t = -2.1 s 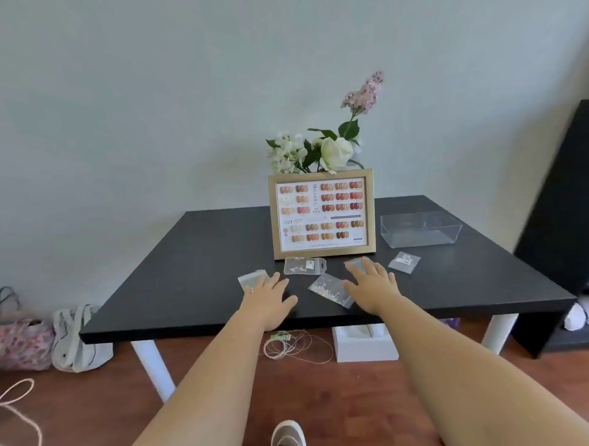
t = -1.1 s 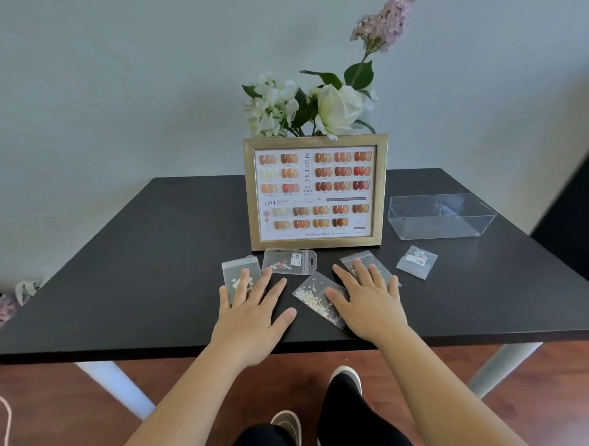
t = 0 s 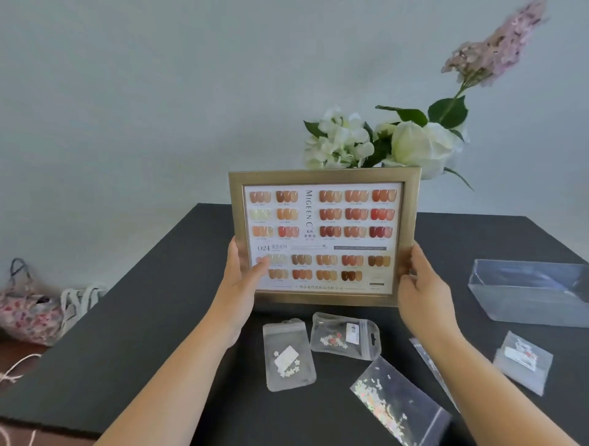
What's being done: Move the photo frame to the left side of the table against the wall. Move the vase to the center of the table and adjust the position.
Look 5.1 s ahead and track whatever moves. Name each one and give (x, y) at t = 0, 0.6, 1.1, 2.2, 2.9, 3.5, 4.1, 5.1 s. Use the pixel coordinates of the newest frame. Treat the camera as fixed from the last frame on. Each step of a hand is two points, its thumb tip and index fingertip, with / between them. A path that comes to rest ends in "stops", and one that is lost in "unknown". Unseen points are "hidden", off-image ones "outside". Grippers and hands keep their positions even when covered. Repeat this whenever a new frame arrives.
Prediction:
gold photo frame with nail color chart: (323, 237) (200, 208) (225, 181) (247, 185) stops
white cat vase with flowers: (379, 156) (379, 156) (379, 156) (379, 156) (379, 156) (379, 156) (372, 220) (368, 221)
pink lilac stem: (494, 49) (494, 49) (494, 49) (494, 49) (494, 49) (494, 49) (495, 46) (525, 40)
left hand: (274, 252)/(255, 231) (144, 212)/(142, 210) (177, 179)/(183, 180) (210, 187)/(206, 183) (214, 202)/(186, 190) (294, 238)/(287, 212) (375, 240)/(368, 219) (359, 235)/(356, 211)
right hand: (402, 271)/(402, 241) (251, 232)/(258, 194) (261, 205)/(272, 176) (278, 211)/(293, 180) (281, 224)/(295, 190) (339, 259)/(334, 240) (394, 251)/(401, 232) (372, 244)/(382, 227)

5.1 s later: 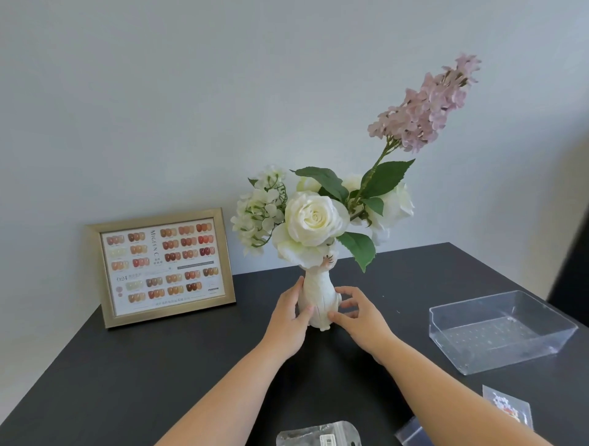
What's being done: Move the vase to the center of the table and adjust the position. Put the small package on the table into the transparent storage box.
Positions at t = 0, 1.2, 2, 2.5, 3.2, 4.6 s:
small clear pouch of white charms: outside outside outside (446, 340) (509, 350) (509, 350)
small clear pouch of red and white charms: (318, 437) (318, 437) (328, 401) (506, 311) (508, 335) hidden
zip bag of white beads: (411, 433) (411, 433) (411, 433) (411, 433) (411, 433) outside
tiny clear packet with white label: (508, 407) (508, 407) (508, 407) (508, 407) (508, 407) (542, 442)
left hand: (312, 304)/(303, 276) (290, 377)/(298, 349) outside (458, 345)/(472, 342) (481, 315)/(493, 294) outside/(474, 427)
right hand: (328, 312)/(334, 290) (348, 331)/(343, 308) (340, 410)/(341, 406) (539, 313)/(525, 299) (550, 325)/(543, 295) (538, 432)/(563, 420)

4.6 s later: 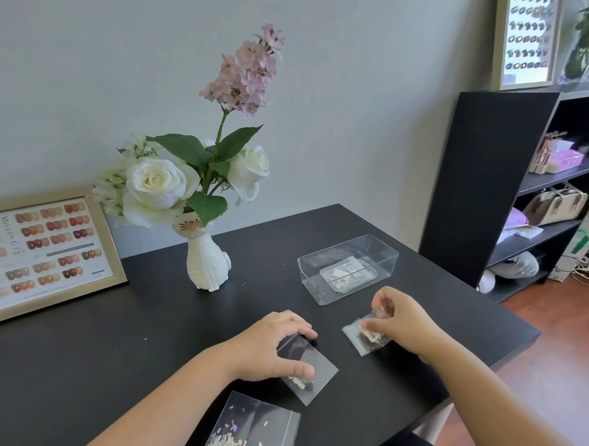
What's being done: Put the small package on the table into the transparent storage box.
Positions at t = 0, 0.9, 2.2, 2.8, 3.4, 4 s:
zip bag of colorful sequins: (253, 425) (253, 425) (253, 425) (259, 442) (286, 336) (343, 255)
zip bag of white beads: (306, 370) (296, 362) (343, 274) (343, 274) (343, 274) hidden
tiny clear packet with white label: (366, 334) (351, 252) hidden hidden hidden hidden
left hand: (315, 371)/(319, 335) (313, 355)/(304, 344) (322, 264)/(333, 255) outside/(281, 404) (294, 323)/(304, 322) (341, 250)/(343, 243)
right hand: (363, 327)/(377, 315) (361, 241)/(346, 240) (374, 258)/(370, 253) (377, 261)/(370, 258) (375, 268)/(366, 259) (378, 275)/(377, 249)

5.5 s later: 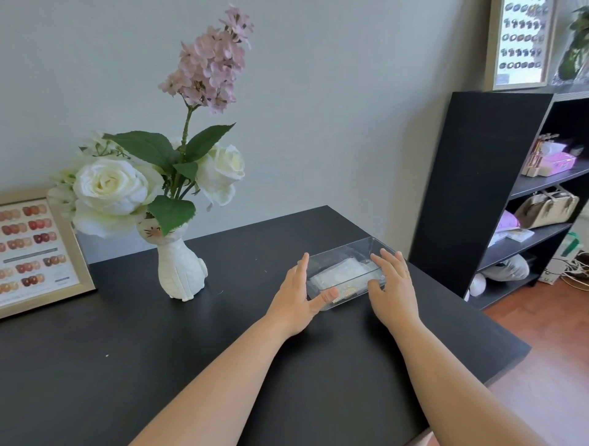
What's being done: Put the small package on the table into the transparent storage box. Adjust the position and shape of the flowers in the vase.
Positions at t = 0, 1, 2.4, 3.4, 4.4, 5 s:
white cat vase with flowers: (178, 261) (178, 261) (178, 261) (156, 251) (157, 252) (147, 248)
pink lilac stem: (208, 64) (208, 64) (208, 64) outside (102, 91) (76, 85)
left hand: (339, 288)/(305, 252) (156, 299)/(149, 288) (154, 253)/(137, 236) (113, 183)/(145, 180) (98, 193)/(132, 186) (120, 209)/(124, 191)
right hand: (376, 279)/(372, 253) (216, 294)/(218, 268) (195, 257)/(187, 235) (134, 60)/(137, 65) (145, 162)/(159, 166) (155, 132)/(177, 126)

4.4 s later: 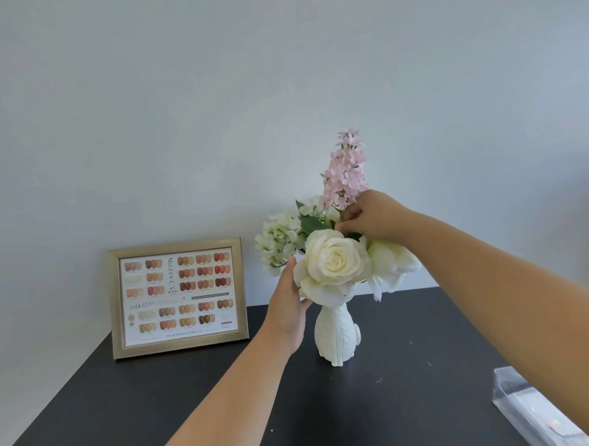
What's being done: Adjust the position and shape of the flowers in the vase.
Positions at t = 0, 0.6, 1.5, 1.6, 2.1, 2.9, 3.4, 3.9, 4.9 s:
pink lilac stem: (345, 173) (356, 175) (356, 175) (356, 175) (356, 175) (356, 175) (356, 175) (361, 170) (346, 177)
left hand: (294, 257)/(320, 252) (318, 278)/(323, 260) (333, 253)/(328, 229) (337, 255)/(331, 231) (269, 223)/(264, 198) (301, 234)/(298, 234) (290, 230)/(289, 219) (331, 247)/(316, 212) (257, 239)/(258, 228)
right hand: (336, 231)/(347, 235) (371, 208)/(377, 199) (364, 243)/(363, 225) (364, 244)/(363, 229) (416, 217)/(412, 203) (358, 228)/(363, 223) (382, 200)/(383, 214) (360, 221)/(351, 216) (392, 231)/(391, 216)

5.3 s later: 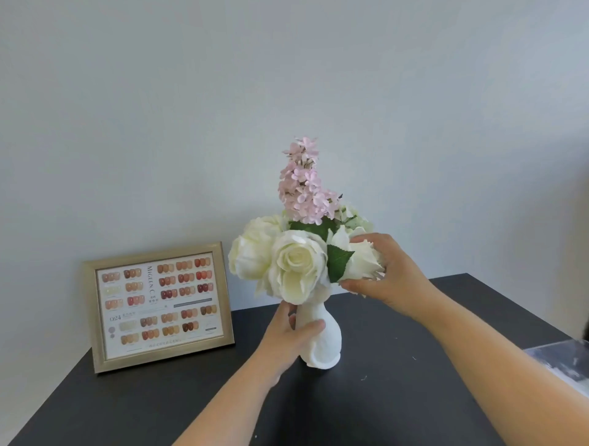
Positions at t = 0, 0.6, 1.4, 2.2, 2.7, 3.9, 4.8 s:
white cat vase with flowers: (318, 327) (320, 326) (315, 328) (308, 307) (306, 303) stops
pink lilac stem: (304, 184) (290, 186) (322, 177) (314, 172) stops
left hand: (324, 324)/(311, 299) (323, 311)/(304, 291) (322, 319)/(306, 305) (311, 331)/(294, 299) (300, 316)/(286, 293) (290, 212)/(276, 224) (271, 219)/(266, 211)
right hand: (342, 284)/(349, 241) (319, 268)/(322, 242) (325, 359)/(327, 325) (323, 332)/(322, 303) (317, 323)/(322, 297) (298, 321)/(317, 288) (299, 323)/(316, 289)

